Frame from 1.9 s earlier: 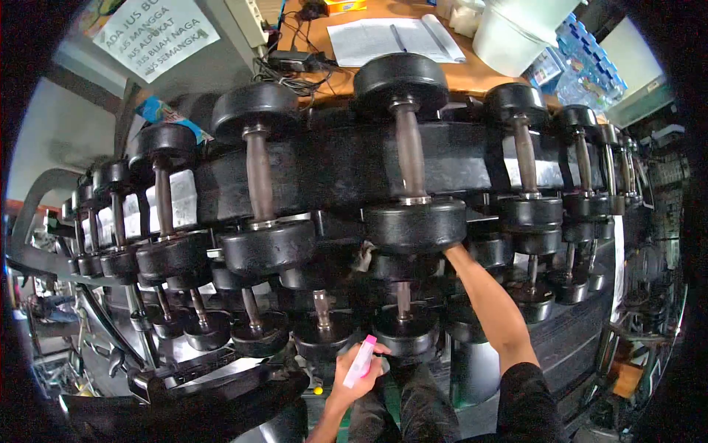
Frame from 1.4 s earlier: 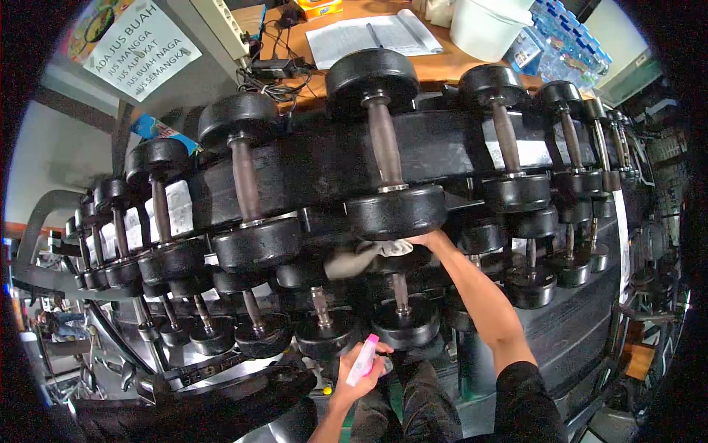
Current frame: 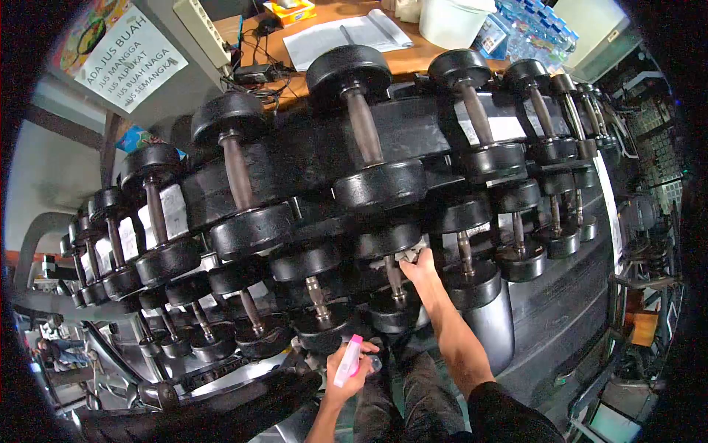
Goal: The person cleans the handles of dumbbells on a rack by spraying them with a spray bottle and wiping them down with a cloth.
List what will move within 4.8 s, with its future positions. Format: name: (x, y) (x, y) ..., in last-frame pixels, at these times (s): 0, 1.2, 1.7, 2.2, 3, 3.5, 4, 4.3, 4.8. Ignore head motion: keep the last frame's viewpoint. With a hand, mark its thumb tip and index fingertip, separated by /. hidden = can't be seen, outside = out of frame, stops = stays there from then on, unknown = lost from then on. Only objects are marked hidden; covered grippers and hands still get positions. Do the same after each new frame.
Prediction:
clear spray bottle with pink nozzle: (354, 362) (357, 357) (353, 360) (337, 366) (348, 368) (360, 381) (367, 385) (365, 387) (370, 400)
light grey cleaning cloth: (407, 255) (454, 257) (390, 279) (378, 285) (393, 283) (380, 306) (390, 296) (429, 269) (408, 306)
left hand: (367, 354)/(365, 347) (368, 350)/(373, 344) (365, 354)/(368, 346) (348, 359)/(349, 351) (360, 362)/(361, 353) (370, 372)/(368, 363) (377, 375)/(378, 369) (375, 376)/(373, 370) (380, 390)/(380, 385)
right hand: (417, 239)/(413, 231) (461, 262)/(453, 251) (395, 295)/(384, 284) (366, 298)/(366, 286) (404, 279)/(406, 270) (378, 310)/(367, 301) (383, 311)/(381, 297) (423, 269)/(425, 262) (408, 308)/(408, 296)

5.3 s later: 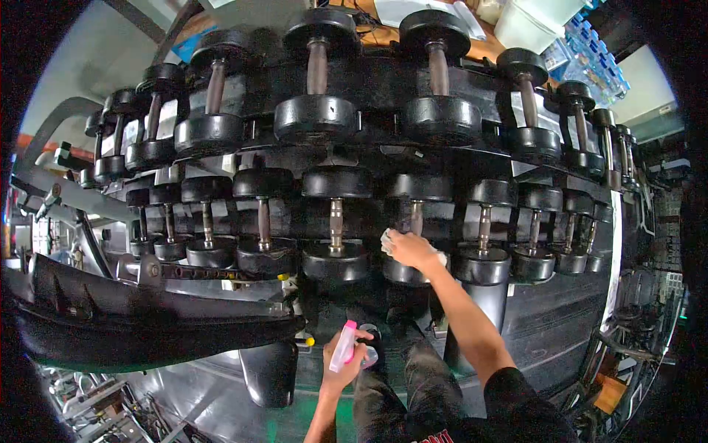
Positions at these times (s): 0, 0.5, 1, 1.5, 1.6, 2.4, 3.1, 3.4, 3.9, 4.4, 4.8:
clear spray bottle with pink nozzle: (350, 349) (338, 349) (351, 359) (353, 361) (351, 361) (341, 357) (354, 358) (351, 359) (378, 355) (381, 349) (381, 346)
light grey cleaning cloth: (398, 245) (441, 289) (431, 276) (434, 273) (420, 275) (414, 264) (396, 269) (448, 259) (394, 259) (446, 268) (427, 277)
left hand: (364, 342)/(365, 334) (353, 343)/(353, 336) (367, 353)/(365, 344) (366, 354)/(367, 350) (365, 354)/(364, 349) (356, 351)/(353, 346) (367, 349)/(369, 343) (365, 352)/(366, 345) (392, 347)/(394, 341) (394, 343)/(396, 336) (393, 342)/(397, 334)
right hand: (390, 242)/(396, 235) (465, 266)/(460, 261) (459, 281)/(461, 274) (475, 268)/(473, 258) (436, 284)/(439, 265) (415, 281)/(412, 272) (404, 289)/(398, 284) (448, 273)/(450, 260) (386, 286)/(381, 280) (444, 284)/(451, 274) (420, 267)/(414, 259)

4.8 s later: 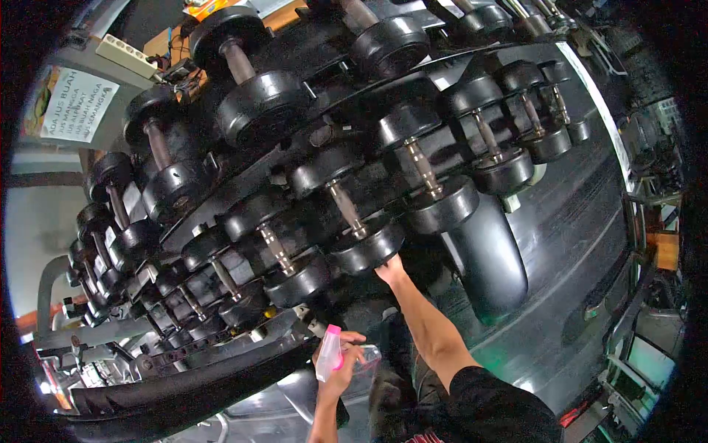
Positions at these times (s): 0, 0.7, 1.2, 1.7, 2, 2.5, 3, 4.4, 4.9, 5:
clear spray bottle with pink nozzle: (341, 354) (339, 365) (330, 373) (316, 389) (309, 414) outside outside outside (493, 415) (544, 226)
light grey cleaning cloth: (390, 249) (380, 270) (378, 286) (361, 269) (365, 277) (452, 391) (592, 413) (625, 304) (576, 115) (556, 59)
left hand: (355, 344)/(351, 336) (354, 354)/(350, 348) (343, 361)/(339, 358) (329, 379)/(323, 376) (319, 404)/(316, 398) outside outside outside (576, 323)/(542, 235) (572, 104)/(500, 42)
right hand: (388, 239)/(379, 234) (392, 246)/(380, 245) (395, 273)/(381, 268) (364, 248)/(361, 246) (382, 271)/(370, 269) (488, 405)/(485, 371) (621, 400)/(617, 387) (659, 283)/(637, 252) (611, 92)/(568, 75) (584, 38)/(540, 27)

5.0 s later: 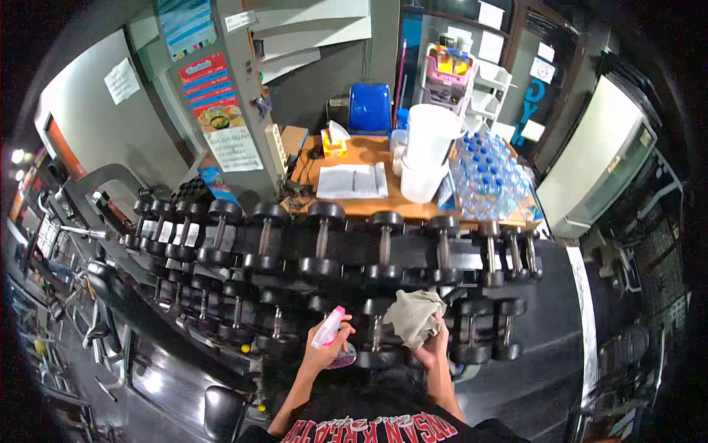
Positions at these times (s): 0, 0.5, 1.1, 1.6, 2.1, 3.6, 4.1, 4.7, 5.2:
clear spray bottle with pink nozzle: (334, 337) (362, 295) (373, 246) (384, 249) (384, 244) (381, 249) (375, 241) (375, 243) (377, 249)
light grey cleaning cloth: (414, 317) (429, 260) (371, 214) (371, 215) (407, 223) (397, 206) (394, 196) (400, 199) (393, 235)
left hand: (347, 327)/(348, 316) (371, 282)/(369, 276) (383, 238)/(383, 236) (392, 241)/(392, 237) (391, 234)/(393, 231) (388, 242)/(390, 237) (384, 233)/(384, 232) (382, 236)/(383, 233) (386, 241)/(388, 238)
right hand: (439, 311)/(422, 302) (447, 249)/(428, 246) (370, 221)/(365, 214) (380, 224)/(372, 218) (404, 230)/(408, 221) (399, 202)/(400, 206) (388, 187)/(394, 193) (400, 186)/(401, 194) (391, 219)/(402, 229)

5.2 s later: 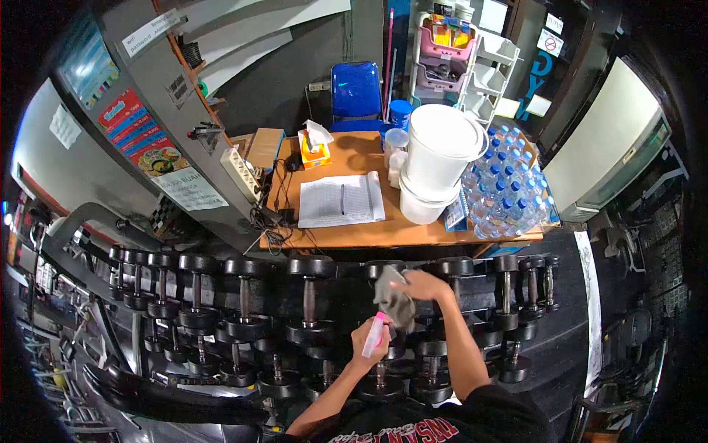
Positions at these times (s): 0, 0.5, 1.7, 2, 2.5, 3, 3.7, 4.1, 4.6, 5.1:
clear spray bottle with pink nozzle: (375, 336) (368, 360) (362, 378) (365, 373) (356, 381) (348, 380) (346, 372) (343, 379) (348, 387) (351, 405)
light grey cleaning cloth: (394, 297) (402, 284) (442, 288) (389, 286) (384, 313) (367, 312) (385, 288) (386, 292) (392, 319) (371, 323)
left hand: (385, 324)/(388, 319) (377, 346)/(379, 345) (372, 368)/(375, 364) (376, 362)/(378, 358) (367, 368)/(367, 367) (357, 367)/(357, 365) (356, 361)/(357, 359) (353, 367)/(354, 364) (358, 375)/(359, 374) (361, 393)/(361, 390)
right hand: (392, 281)/(405, 284) (416, 271)/(407, 272) (438, 288)/(435, 282) (391, 307)/(389, 292) (390, 327)/(387, 319) (372, 319)/(364, 308) (399, 302)/(395, 286) (387, 303)/(397, 285) (410, 316)/(398, 308) (377, 316)/(372, 308)

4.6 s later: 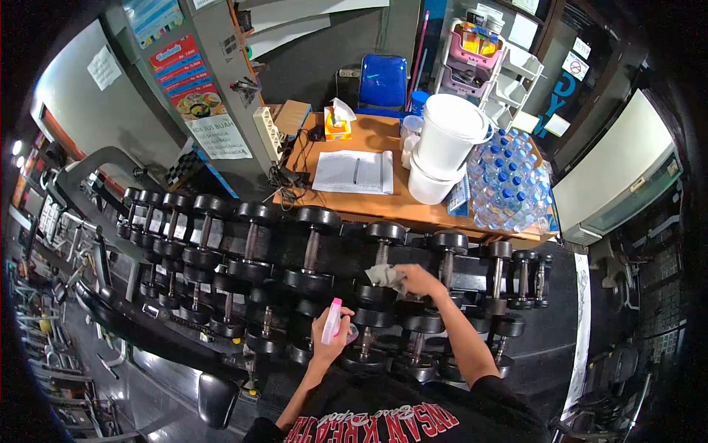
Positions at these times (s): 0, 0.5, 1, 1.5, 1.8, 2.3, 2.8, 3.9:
clear spray bottle with pink nozzle: (335, 324) (335, 343) (333, 354) (342, 345) (336, 346) (343, 340) (332, 342) (320, 332)
light grey cleaning cloth: (386, 277) (366, 277) (354, 279) (377, 284) (387, 281) (390, 277) (343, 281) (363, 283)
left hand: (347, 314)/(348, 312) (346, 332)/(347, 329) (342, 342)/(343, 339) (351, 332)/(351, 329) (345, 333)/(345, 329) (350, 328)/(351, 324) (342, 329)/(341, 325) (329, 320)/(329, 316)
right hand: (403, 276)/(393, 267) (372, 270)/(369, 263) (350, 284)/(351, 275) (399, 288)/(393, 279) (407, 283)/(404, 274) (395, 281)/(395, 268) (355, 285)/(352, 275) (350, 301)/(350, 297)

